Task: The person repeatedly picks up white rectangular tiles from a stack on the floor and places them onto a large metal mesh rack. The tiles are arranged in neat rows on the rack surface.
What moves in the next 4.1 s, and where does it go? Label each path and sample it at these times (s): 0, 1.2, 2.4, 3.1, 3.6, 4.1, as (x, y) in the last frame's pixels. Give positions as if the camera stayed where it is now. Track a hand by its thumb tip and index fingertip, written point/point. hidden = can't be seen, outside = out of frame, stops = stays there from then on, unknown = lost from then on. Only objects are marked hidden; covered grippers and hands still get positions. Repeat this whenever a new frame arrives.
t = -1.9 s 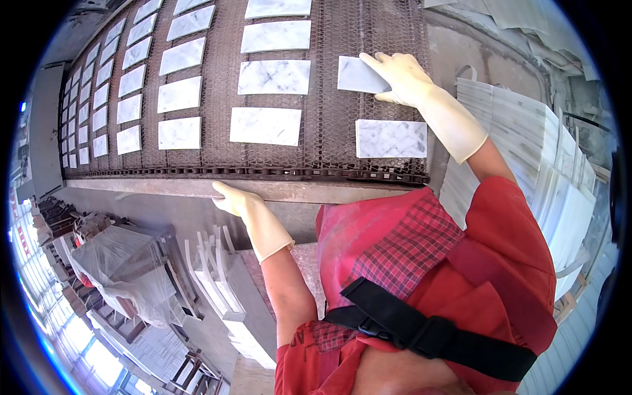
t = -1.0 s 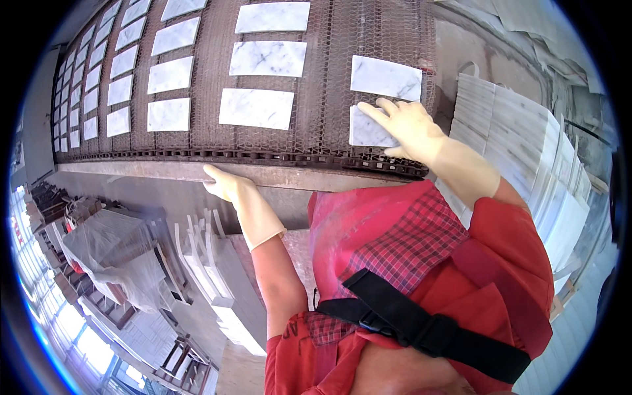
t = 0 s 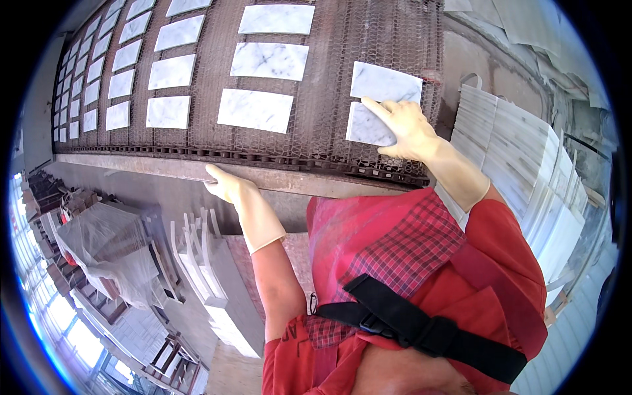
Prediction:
white marble tile: (386, 84) (386, 84) (386, 84) (372, 87) (370, 81) (367, 83)
white marble tile: hidden (384, 57) (380, 43) stops
white marble tile: (380, 125) (390, 36) (388, 11) (388, 11) (388, 11) (383, 11)
right hand: (384, 148)/(365, 99) (390, 55)/(376, 10) (383, 61)/(373, 28) (376, 106)/(362, 72) (374, 98)/(362, 66) (395, 26)/(394, 1)

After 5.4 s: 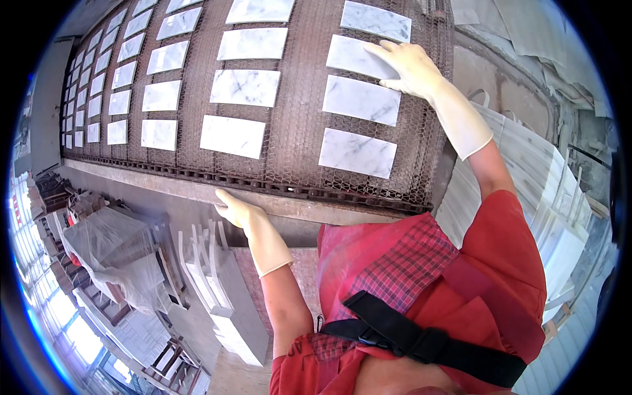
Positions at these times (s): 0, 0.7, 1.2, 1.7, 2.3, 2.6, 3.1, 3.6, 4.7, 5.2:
left hand: (217, 190)/(218, 202) (222, 186)/(222, 198) (226, 183)/(225, 196) (228, 186)/(225, 197) (232, 181)/(230, 190) (233, 182)/(231, 182) (264, 244)/(269, 235) (276, 274)/(285, 270) (226, 306)/(223, 310) (230, 306)/(220, 314)
right hand: (386, 79)/(367, 44) (374, 116)/(365, 84) (379, 117)/(364, 83) (375, 143)/(364, 111) (366, 161)/(349, 133) (367, 159)/(350, 129) (374, 153)/(362, 128) (258, 218)/(230, 211) (223, 259)/(216, 258) (230, 260)/(221, 258)

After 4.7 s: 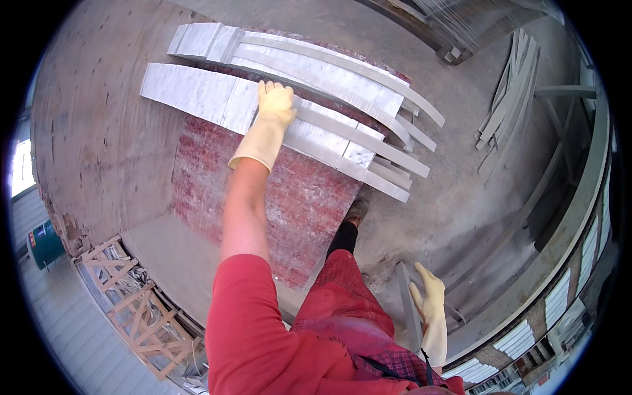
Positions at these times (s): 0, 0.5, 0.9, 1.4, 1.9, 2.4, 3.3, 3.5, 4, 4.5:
stack of white marble tiles: (276, 111) (278, 119) (323, 175) (396, 329) (422, 374) (399, 389) (393, 385) (393, 385) (397, 388) (399, 385)
left hand: (293, 112)/(286, 97) (292, 126)/(280, 88) (331, 179)/(311, 137) (404, 351)/(418, 306) (435, 394)/(447, 373) (457, 361)/(463, 342) (475, 345)/(476, 324) (475, 345)/(476, 324) (472, 340)/(473, 317) (470, 340)/(469, 316)
right hand: (412, 286)/(418, 264) (403, 287)/(410, 266) (397, 294)/(408, 275) (400, 364)/(422, 330) outside/(438, 386) outside outside outside outside outside

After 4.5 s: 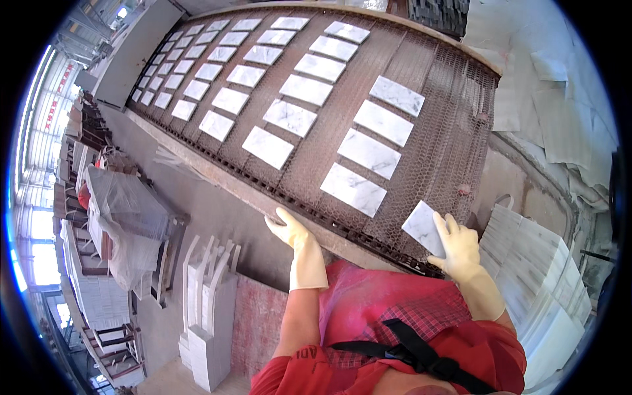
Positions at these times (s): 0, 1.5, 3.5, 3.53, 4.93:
stack of white marble tiles: (432, 230) (429, 256) (413, 224) (414, 223) (417, 230)
left hand: (278, 208)/(266, 217) (278, 221)/(265, 228) (286, 209)/(271, 217) (287, 208)/(271, 217) unknown
right hand: (433, 259)/(438, 214) (411, 93)/(401, 61) (413, 243)/(423, 201) (414, 243)/(424, 201) (447, 176)/(446, 146)

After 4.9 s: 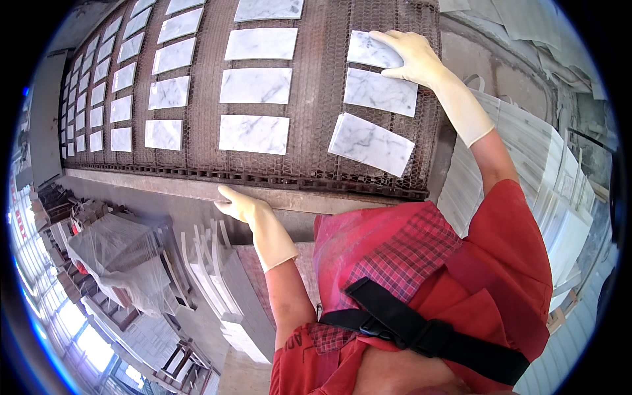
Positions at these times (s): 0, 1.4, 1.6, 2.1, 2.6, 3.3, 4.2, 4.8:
white marble tile: hidden hidden hidden (365, 137) (376, 15) outside outside outside
white marble tile: hidden hidden hidden hidden hidden hidden (352, 142) (364, 111)
right hand: (387, 69)/(373, 34) (379, 155)/(352, 108) (379, 156)/(349, 109) (377, 158)/(349, 113) (387, 37)/outside (358, 7)/outside (372, 168)/(349, 127) (376, 132)/(351, 86)

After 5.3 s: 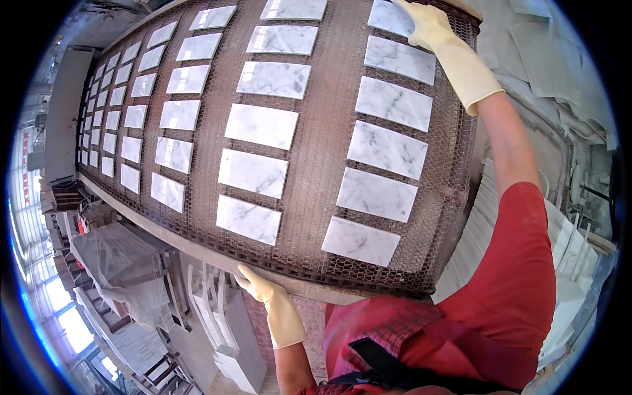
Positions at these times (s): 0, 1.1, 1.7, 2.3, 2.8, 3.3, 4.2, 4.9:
stack of white marble tiles: (360, 241) (360, 241) (358, 228) (356, 234) stops
white marble tile: (387, 149) (387, 149) (387, 149) (387, 149) (387, 149) (387, 149) (380, 141) (375, 141)
white marble tile: (397, 19) (411, 58) stops
left hand: (238, 265)/(236, 270) (245, 256)/(239, 260) (251, 251)/(241, 251) (252, 251)/(243, 256) (254, 250)/(244, 255) (255, 251)/(246, 257) (259, 251)/(248, 255) (261, 252)/(249, 254)
right hand: (374, 30)/outside (390, 222)/(385, 194) (368, 242)/(351, 214) (366, 238)/(351, 213) (376, 196)/(368, 157) (373, 199)/(362, 160) (384, 155)/(379, 119) (382, 152)/(373, 118)

